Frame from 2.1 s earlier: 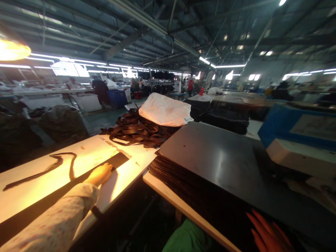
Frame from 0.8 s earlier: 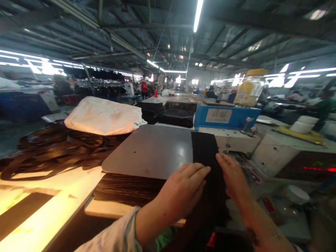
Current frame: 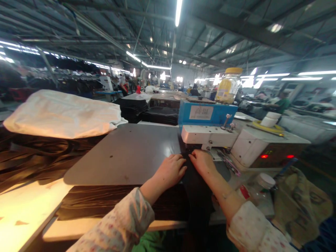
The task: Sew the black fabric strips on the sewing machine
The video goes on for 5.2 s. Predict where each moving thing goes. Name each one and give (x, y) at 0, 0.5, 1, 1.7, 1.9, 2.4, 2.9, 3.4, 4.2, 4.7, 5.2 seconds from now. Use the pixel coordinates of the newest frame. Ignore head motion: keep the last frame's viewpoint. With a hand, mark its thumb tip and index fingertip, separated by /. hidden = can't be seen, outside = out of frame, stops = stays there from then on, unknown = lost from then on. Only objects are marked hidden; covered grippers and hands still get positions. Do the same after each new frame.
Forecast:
black fabric strip: (200, 204) (201, 202) (203, 198) (199, 193) (198, 188) (199, 186) (196, 182) (195, 178) (193, 173) (191, 168) (188, 162)

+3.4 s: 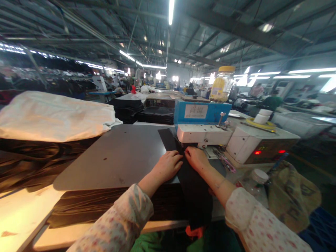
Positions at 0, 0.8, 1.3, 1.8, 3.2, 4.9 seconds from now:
black fabric strip: (192, 177) (189, 172) (187, 167) (185, 161) (163, 136) hidden
left hand: (182, 162)/(184, 157) (182, 162)/(184, 157) (183, 162)/(184, 158) (182, 162)/(184, 158) (165, 148)/(169, 146) (88, 195)/(93, 183)
right hand: (186, 152)/(186, 154) (186, 152)/(187, 154) (186, 152)/(186, 154) (186, 152)/(186, 154) (187, 157)/(184, 158) (189, 184)/(187, 183)

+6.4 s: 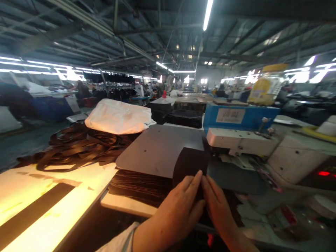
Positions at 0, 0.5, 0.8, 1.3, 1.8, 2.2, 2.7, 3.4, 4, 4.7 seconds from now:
black fabric strip: (190, 175) (227, 207) (228, 206) (227, 203) (229, 199) (227, 195) (225, 191) (225, 186) (224, 181) (222, 175)
left hand: (199, 203)/(204, 174) (210, 171)/(209, 166) (212, 170)/(210, 166) (213, 170)/(212, 165) (213, 168)/(212, 164) (212, 166)/(212, 162) stops
right hand: (203, 181)/(195, 180) (218, 165)/(223, 175) (217, 158)/(219, 163) (215, 155)/(216, 158) stops

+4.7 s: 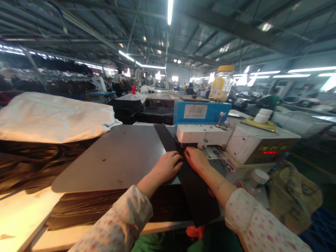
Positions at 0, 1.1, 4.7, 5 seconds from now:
black fabric strip: (190, 174) (180, 154) hidden hidden
right hand: (186, 152)/(186, 154) (186, 152)/(186, 154) (176, 208)/(169, 202) (141, 233)/(135, 204)

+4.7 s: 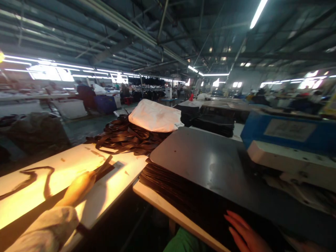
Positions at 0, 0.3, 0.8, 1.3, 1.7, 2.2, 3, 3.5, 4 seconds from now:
black fabric strip: hidden (123, 205) (269, 235) (273, 247) (273, 244) (281, 242) (272, 229) (273, 226) (269, 218)
right hand: (234, 230)/(225, 217) (208, 224)/(202, 196) (272, 189)/(270, 200) (262, 180)/(264, 187) (258, 174)/(259, 178) (257, 173)/(257, 177) stops

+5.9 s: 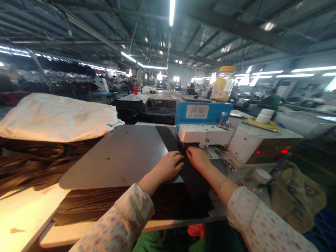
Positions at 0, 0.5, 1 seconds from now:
black fabric strip: (185, 162) (180, 152) (170, 139)
left hand: (183, 164)/(185, 159) (183, 163)/(183, 156) (174, 155)/(179, 152)

